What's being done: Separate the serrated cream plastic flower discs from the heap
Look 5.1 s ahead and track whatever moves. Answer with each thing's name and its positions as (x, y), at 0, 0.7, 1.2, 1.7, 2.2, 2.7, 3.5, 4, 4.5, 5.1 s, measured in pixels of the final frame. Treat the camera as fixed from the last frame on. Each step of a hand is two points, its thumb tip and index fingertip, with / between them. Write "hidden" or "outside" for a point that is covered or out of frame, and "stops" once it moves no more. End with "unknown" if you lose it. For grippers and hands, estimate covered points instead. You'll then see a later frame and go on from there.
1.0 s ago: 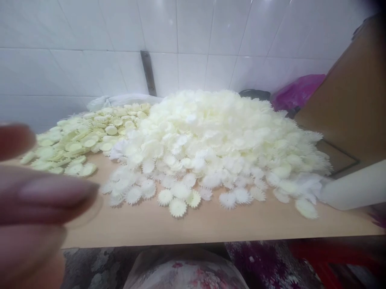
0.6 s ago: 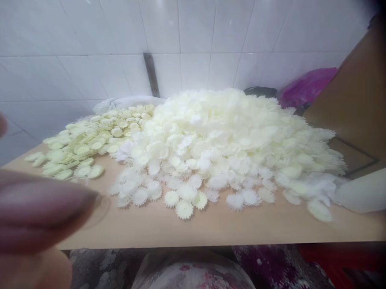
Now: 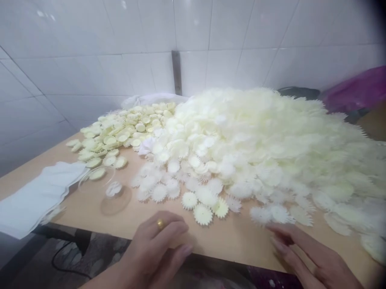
stack of serrated cream flower discs: (220, 208) (220, 197) (227, 171) (216, 126) (217, 128) (215, 129) (219, 131) (217, 129) (220, 135) (222, 134)
left hand: (181, 244)/(191, 236) (204, 221)/(211, 219) (220, 157)/(222, 161) (225, 122)/(218, 129) (216, 111)/(219, 128) (213, 119)/(220, 122) (227, 125)/(222, 131) (223, 116)/(215, 131) (218, 114)/(226, 140) (223, 114)/(228, 135)

